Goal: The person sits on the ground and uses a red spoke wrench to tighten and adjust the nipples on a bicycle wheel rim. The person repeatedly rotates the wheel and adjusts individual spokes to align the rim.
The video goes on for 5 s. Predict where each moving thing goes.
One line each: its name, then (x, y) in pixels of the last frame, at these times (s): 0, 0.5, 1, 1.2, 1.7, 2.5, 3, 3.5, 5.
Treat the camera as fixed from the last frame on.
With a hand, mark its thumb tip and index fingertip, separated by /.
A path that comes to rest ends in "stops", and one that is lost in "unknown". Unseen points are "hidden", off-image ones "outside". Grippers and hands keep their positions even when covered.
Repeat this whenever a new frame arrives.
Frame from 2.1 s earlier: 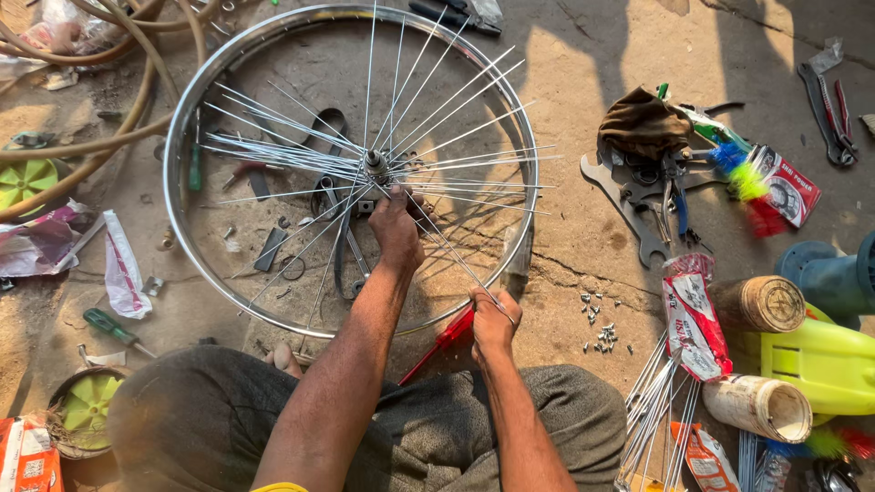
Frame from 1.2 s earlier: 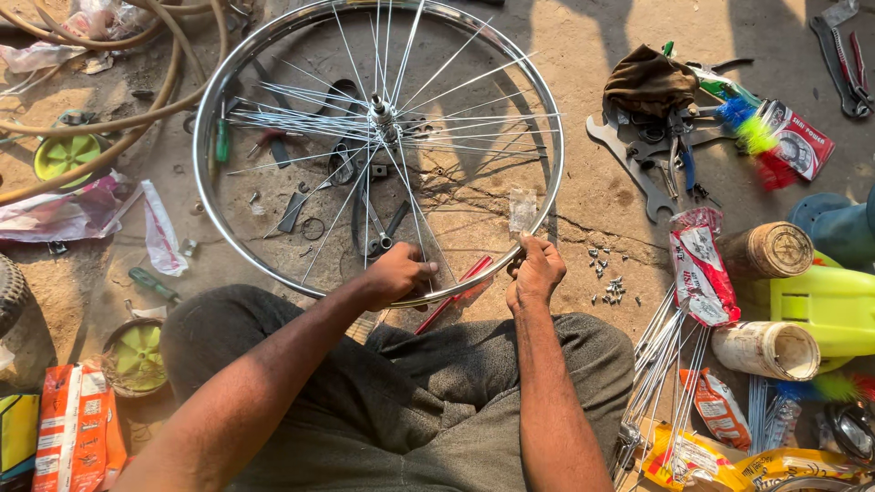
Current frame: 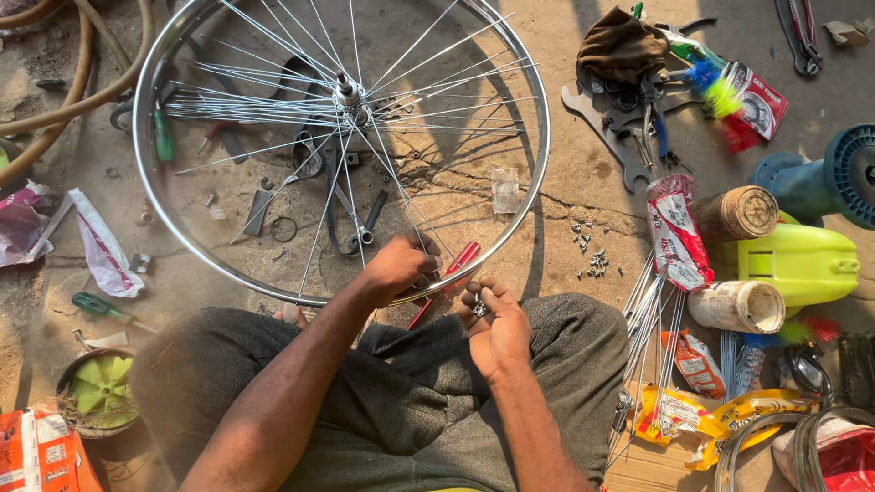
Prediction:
handful of small metal spoke nipples: (479, 307) (464, 293) hidden hidden hidden hidden hidden hidden (441, 304)
right hand: (487, 290)/(485, 280) (467, 265)/(466, 259) (452, 289)/(451, 283) (448, 289)/(450, 282) (448, 286)/(450, 279) (452, 272)/(450, 268) (450, 271)/(451, 268) (459, 267)/(450, 278) (454, 275)/(450, 277)

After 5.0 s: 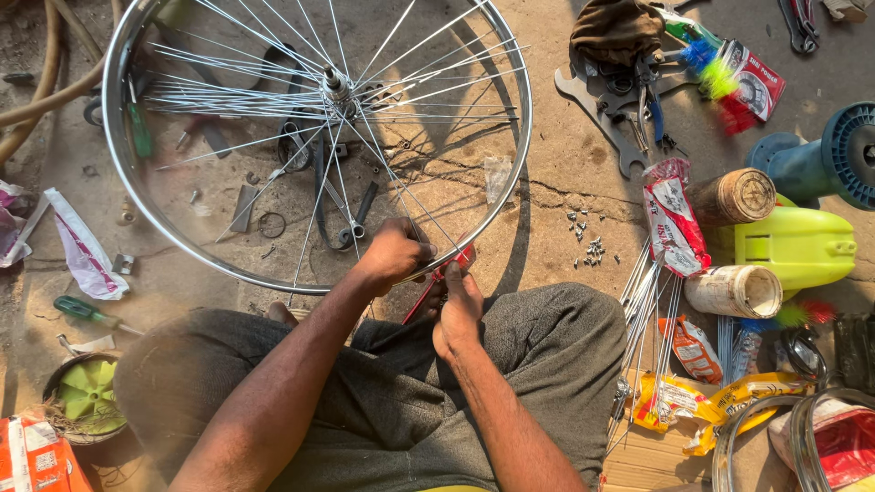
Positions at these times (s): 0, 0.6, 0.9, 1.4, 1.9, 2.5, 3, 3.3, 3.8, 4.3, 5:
handful of small metal spoke nipples: (436, 299) (449, 294) (453, 291) (470, 286) (454, 299) hidden hidden hidden hidden hidden (429, 301)
left hand: (434, 248)/(425, 249) (384, 256)/(367, 245) (434, 271)/(422, 285) (428, 260)/(425, 258) (431, 248)/(432, 260) (441, 241)/(433, 250) (437, 242)/(432, 248) stops
right hand: (449, 270)/(445, 272) (457, 277)/(456, 264) (461, 277)/(455, 261) (476, 270)/(475, 258) (461, 279)/(462, 270) (455, 279)/(458, 273) (448, 281)/(448, 275) (450, 280)/(453, 273) (459, 267)/(451, 271) (445, 269)/(447, 263) (450, 263)/(439, 268)

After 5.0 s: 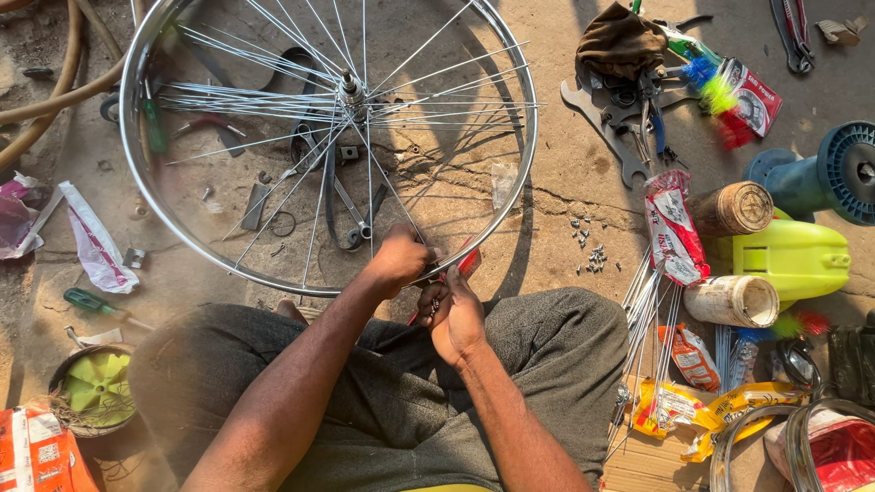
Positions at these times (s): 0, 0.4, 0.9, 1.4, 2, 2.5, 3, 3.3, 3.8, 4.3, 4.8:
silver spoked bicycle wheel: (338, 112) (341, 114) (325, 124) (326, 137) (338, 145) (337, 155) (334, 162) (331, 167) (331, 136) stops
handful of small metal spoke nipples: (435, 306) (445, 300) (472, 293) hidden hidden hidden hidden hidden (472, 304) (494, 290) (484, 295)
left hand: (439, 253)/(433, 257) (439, 252)/(433, 260) (399, 262)/(400, 263) (360, 246)/(329, 229) (383, 207)/(386, 206) (387, 216)/(387, 209) (387, 222)/(388, 217) (390, 236)/(393, 225) (413, 286)/(402, 300) (426, 274)/(417, 278) (434, 274)/(422, 276)
right hand: (457, 269)/(445, 273) (454, 277)/(450, 270) (483, 266)/(477, 268) (467, 212)/(471, 202) (418, 178)/(427, 162) (434, 147)/(427, 147) (433, 140)/(444, 154) (410, 285)/(409, 286) (475, 287)/(483, 275) (509, 270)/(508, 263) (493, 279)/(494, 269)

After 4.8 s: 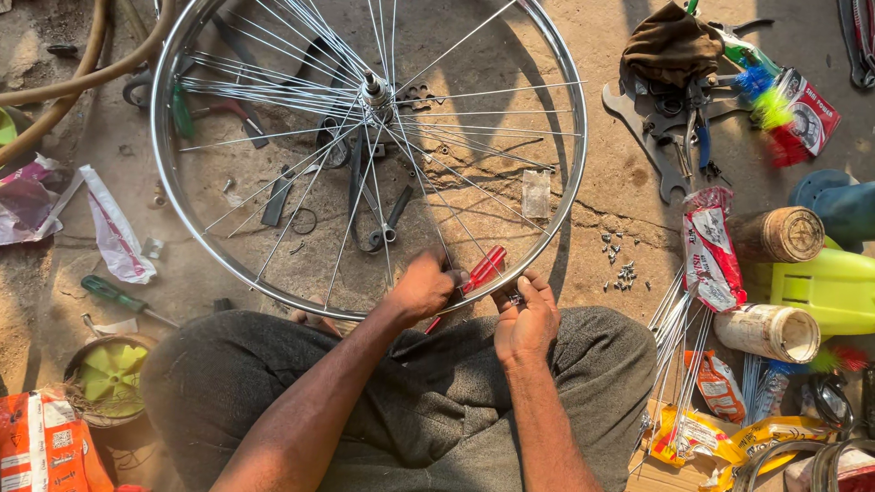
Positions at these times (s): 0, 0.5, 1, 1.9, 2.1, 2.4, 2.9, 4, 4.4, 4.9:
silver spoked bicycle wheel: (372, 126) (372, 120) (365, 112) (363, 111) (360, 108) (365, 107) (367, 108) (359, 122) (369, 123) (367, 120)
handful of small metal spoke nipples: (515, 298) (513, 295) hidden hidden (454, 312) (456, 311) (459, 309) (503, 298) (508, 300) (498, 301)
left hand: (466, 273)/(453, 275) (468, 264)/(460, 275) (464, 259)/(454, 265) (466, 257)/(455, 266) (465, 256)/(456, 267) (464, 257)/(453, 266) (465, 257)/(458, 268) (419, 264)/(410, 268) (425, 270)/(401, 283) (447, 277)/(438, 276)
right hand: (526, 282)/(527, 272) (526, 275)/(524, 267) (466, 295)/(470, 288) (468, 290)/(468, 284) (482, 284)/(464, 283) (472, 281)/(469, 277) (482, 279)/(462, 273) (510, 283)/(511, 274) (523, 280)/(514, 272) (510, 284)/(511, 276)

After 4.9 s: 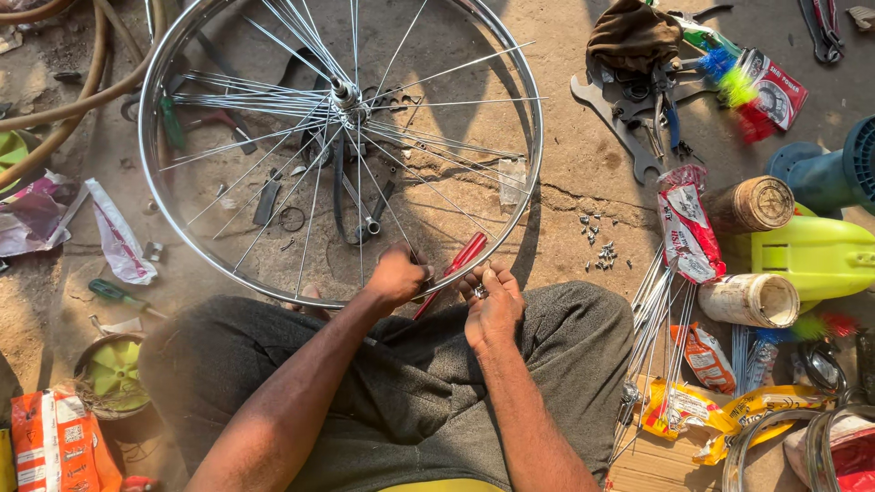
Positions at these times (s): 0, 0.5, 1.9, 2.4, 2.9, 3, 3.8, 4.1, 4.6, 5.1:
silver spoked bicycle wheel: (343, 124) (346, 124) (340, 119) (338, 113) (340, 113) (339, 112) (337, 120) (320, 139) (315, 143) (312, 130)
handful of small metal spoke nipples: (480, 290) (479, 288) hidden hidden (437, 301) (444, 297) hidden hidden hidden hidden
left hand: (429, 269)/(421, 269) (430, 271)/(421, 281) (436, 255)/(426, 263) (435, 255)/(427, 264) (435, 253)/(426, 261) (435, 252)/(423, 257) (419, 255)/(415, 251) (365, 274)/(351, 275) (360, 190)/(363, 202) (346, 172)/(363, 179)
right hand: (491, 273)/(491, 266) (490, 265)/(485, 264) (448, 287)/(452, 275) (442, 274)/(442, 267) (453, 265)/(442, 273) (463, 266)/(449, 272) (456, 276)/(445, 284) (466, 255)/(466, 244) (434, 140)/(441, 137) (375, 194)/(390, 197)

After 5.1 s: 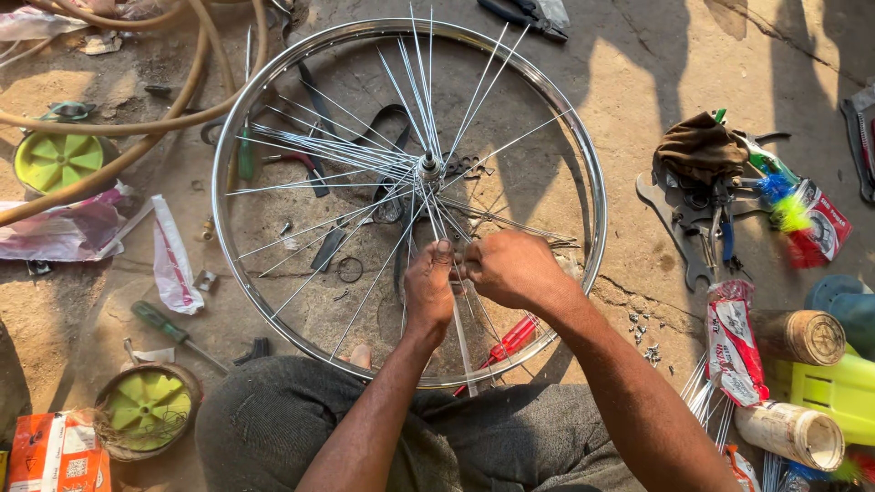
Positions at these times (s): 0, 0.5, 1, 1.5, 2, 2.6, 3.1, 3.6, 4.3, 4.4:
silver spoked bicycle wheel: (416, 194) (415, 198) (413, 198) (424, 215) (425, 202) (430, 192) (436, 190) (437, 184) (432, 185) (425, 180)
left hand: (446, 243)/(454, 247) (443, 259)/(438, 254) (460, 257)/(465, 249) (469, 275)/(451, 253) (466, 349)/(459, 349) (506, 336)/(495, 353) (519, 335)/(508, 346) (520, 323)/(509, 334) (513, 326)/(509, 326) (512, 316)/(500, 317)
right hand: (467, 267)/(479, 270) (446, 162)/(444, 169) (535, 232)/(525, 232) (461, 390)/(482, 334) (492, 366)/(494, 374) (553, 357)/(547, 351) (536, 357)/(532, 351) (527, 351)/(526, 344) (519, 347)/(519, 343) (515, 349)/(514, 342)

